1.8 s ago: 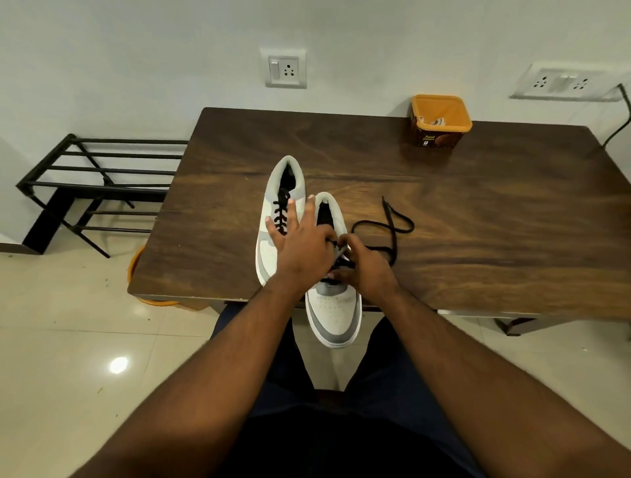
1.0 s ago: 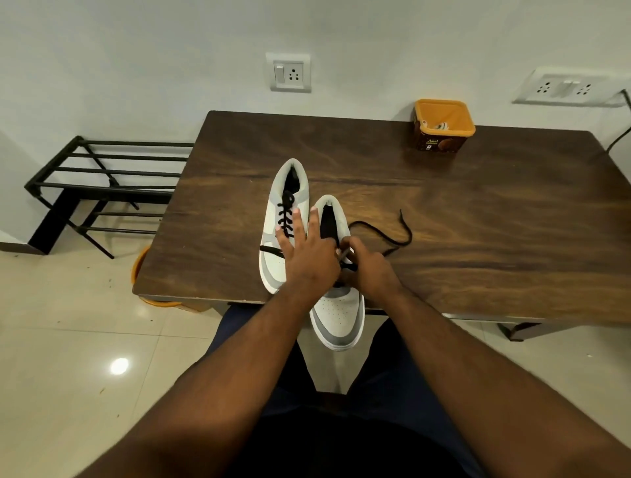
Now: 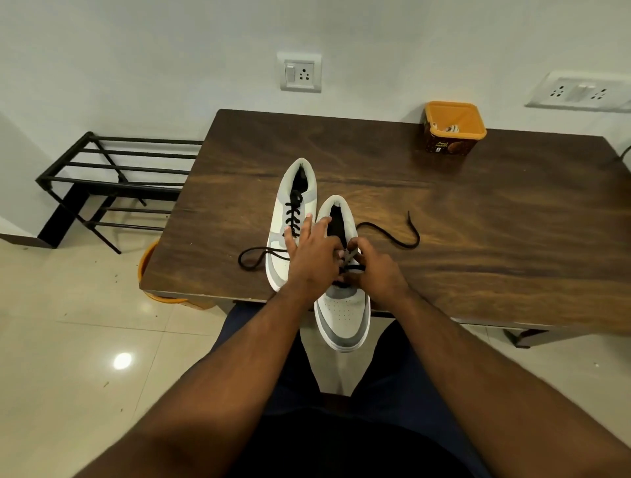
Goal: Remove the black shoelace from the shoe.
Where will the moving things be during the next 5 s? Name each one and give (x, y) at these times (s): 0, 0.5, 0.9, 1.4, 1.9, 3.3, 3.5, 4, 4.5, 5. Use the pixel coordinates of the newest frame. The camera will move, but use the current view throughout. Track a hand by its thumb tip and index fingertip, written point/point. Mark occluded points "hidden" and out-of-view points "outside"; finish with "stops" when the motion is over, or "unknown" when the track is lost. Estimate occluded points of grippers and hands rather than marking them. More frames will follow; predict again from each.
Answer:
black shoelace: (349, 258) (340, 266) (337, 267) (345, 265) (346, 263) (342, 259) (336, 261) (351, 250) (366, 245) (373, 246)
white and grey sneaker: (340, 278) (339, 277) (339, 278) (339, 272) (339, 271) (338, 265) stops
left hand: (337, 249)/(339, 252) (337, 281)/(331, 244) (339, 280)/(320, 250) (340, 273)/(321, 243) (340, 272)/(323, 243) (336, 266)/(323, 237) (337, 266)/(322, 237) (337, 266)/(323, 237) (337, 266)/(322, 236) (339, 259)/(334, 242)
right hand: (335, 277)/(346, 247) (338, 275)/(337, 252) (336, 269)/(333, 262) (357, 268)/(353, 271) (357, 262)/(356, 261) (352, 250)/(349, 231) (340, 251)/(335, 252) (369, 229)/(363, 215) (382, 218)/(378, 208) (380, 231)/(407, 199)

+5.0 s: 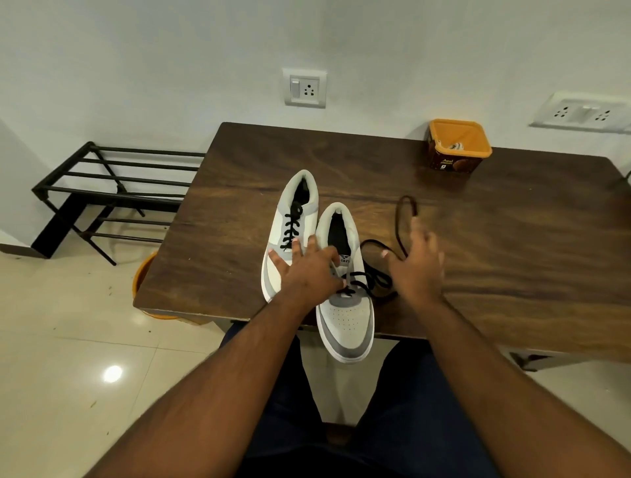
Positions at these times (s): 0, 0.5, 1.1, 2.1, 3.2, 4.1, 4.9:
black shoelace: (380, 266) (388, 246) (388, 248) (341, 277) (357, 281) (324, 280) (346, 289)
left hand: (345, 280)/(339, 261) (347, 271)/(346, 276) (348, 264)/(350, 270) (285, 247)/(274, 236) (347, 270)/(348, 274) (225, 260)/(223, 252) (354, 302)/(360, 252)
right hand: (387, 250)/(416, 217) (355, 262)/(354, 254) (360, 269)/(358, 258) (359, 272)/(358, 260) (362, 272)/(358, 259) (360, 271)/(357, 259) (354, 291)/(351, 282)

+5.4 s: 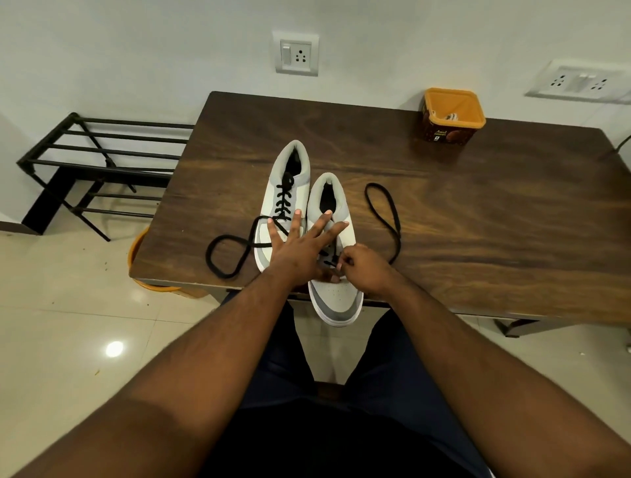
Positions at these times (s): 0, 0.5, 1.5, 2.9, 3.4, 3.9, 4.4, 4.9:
black shoelace: (333, 261) (336, 262) (340, 265) (349, 273) (349, 281) (350, 267) (370, 258) (354, 271)
left hand: (340, 278)/(345, 218) (338, 274)/(341, 216) (327, 267)/(338, 214) (328, 269)/(338, 217) (327, 268)/(338, 217) (325, 270)/(338, 218) (333, 274)/(337, 219) (334, 273)/(338, 219)
right hand: (339, 264)/(340, 270) (336, 258)/(348, 268) (337, 281)/(344, 290) (349, 277)/(356, 280) (342, 283)/(344, 286) (348, 254)/(348, 257) (403, 242)/(402, 238) (350, 260)/(348, 255)

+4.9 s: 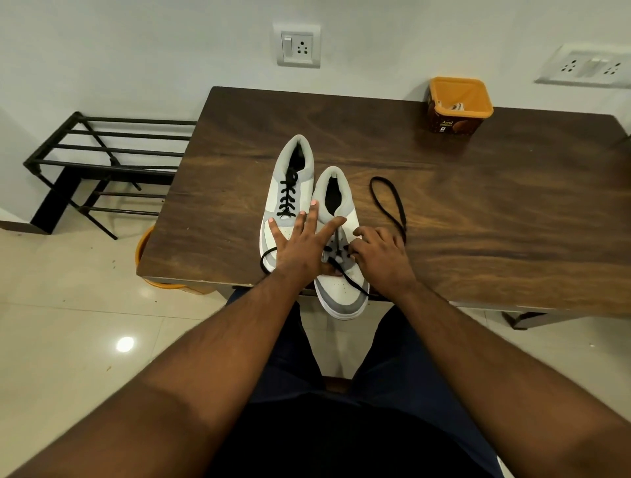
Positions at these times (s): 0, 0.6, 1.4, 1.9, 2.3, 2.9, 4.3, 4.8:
black shoelace: (360, 266) (385, 247) (402, 237) (399, 244) (401, 245) (405, 243) (401, 251) (407, 252)
left hand: (340, 269)/(343, 214) (339, 268)/(343, 213) (340, 270)/(342, 214) (340, 271)/(341, 215) (328, 260)/(321, 216) (324, 259)/(320, 266) (322, 260)/(307, 269) (339, 285)/(334, 286)
right hand: (356, 255)/(354, 250) (356, 254)/(357, 249) (358, 260)/(358, 251) (431, 237)/(431, 228) (387, 238)/(400, 225) (335, 258)/(347, 235) (331, 263)/(344, 240) (335, 265)/(345, 243)

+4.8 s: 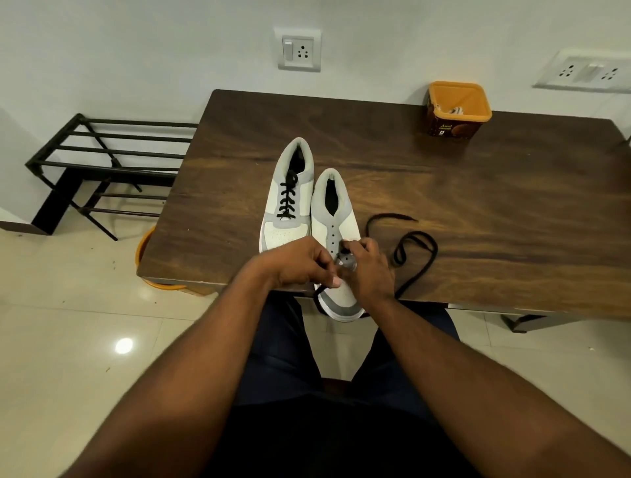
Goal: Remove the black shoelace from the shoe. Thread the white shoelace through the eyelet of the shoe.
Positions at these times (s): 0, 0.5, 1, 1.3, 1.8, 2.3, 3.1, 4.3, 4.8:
black shoelace: (405, 254) (402, 262) (399, 286) (387, 304) (400, 277) (399, 273) (371, 237) outside (50, 180)
left hand: (338, 286)/(333, 287) (331, 246)/(318, 256) (332, 287)/(326, 284) (322, 251)/(309, 262) (324, 288)/(321, 290) (361, 260)/(357, 266) (364, 209)/(361, 206) (43, 52)/(46, 32) (58, 164)/(51, 149)
right hand: (334, 267)/(344, 245) (329, 266)/(342, 244) (333, 266)/(344, 243) (328, 266)/(342, 244) (329, 266)/(342, 243) (406, 265)/(426, 261) (369, 220)/(383, 217) (28, 95)/(24, 68) (67, 168)/(79, 171)

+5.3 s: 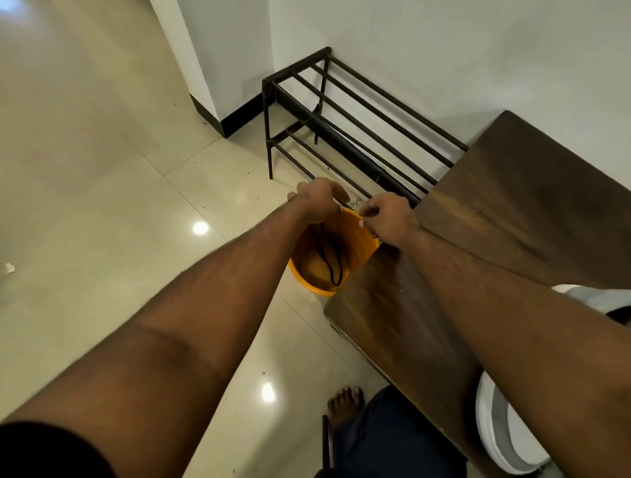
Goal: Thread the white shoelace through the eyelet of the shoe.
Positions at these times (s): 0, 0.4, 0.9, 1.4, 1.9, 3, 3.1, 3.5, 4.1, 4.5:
black shoelace: (328, 254) (334, 272) hidden hidden hidden hidden hidden hidden hidden hidden
left hand: (340, 209)/(347, 199) (364, 210)/(377, 203) (616, 345)/(617, 330) outside outside outside outside outside outside outside
right hand: (361, 221)/(360, 212) (387, 223)/(383, 218) outside outside outside outside outside outside outside outside

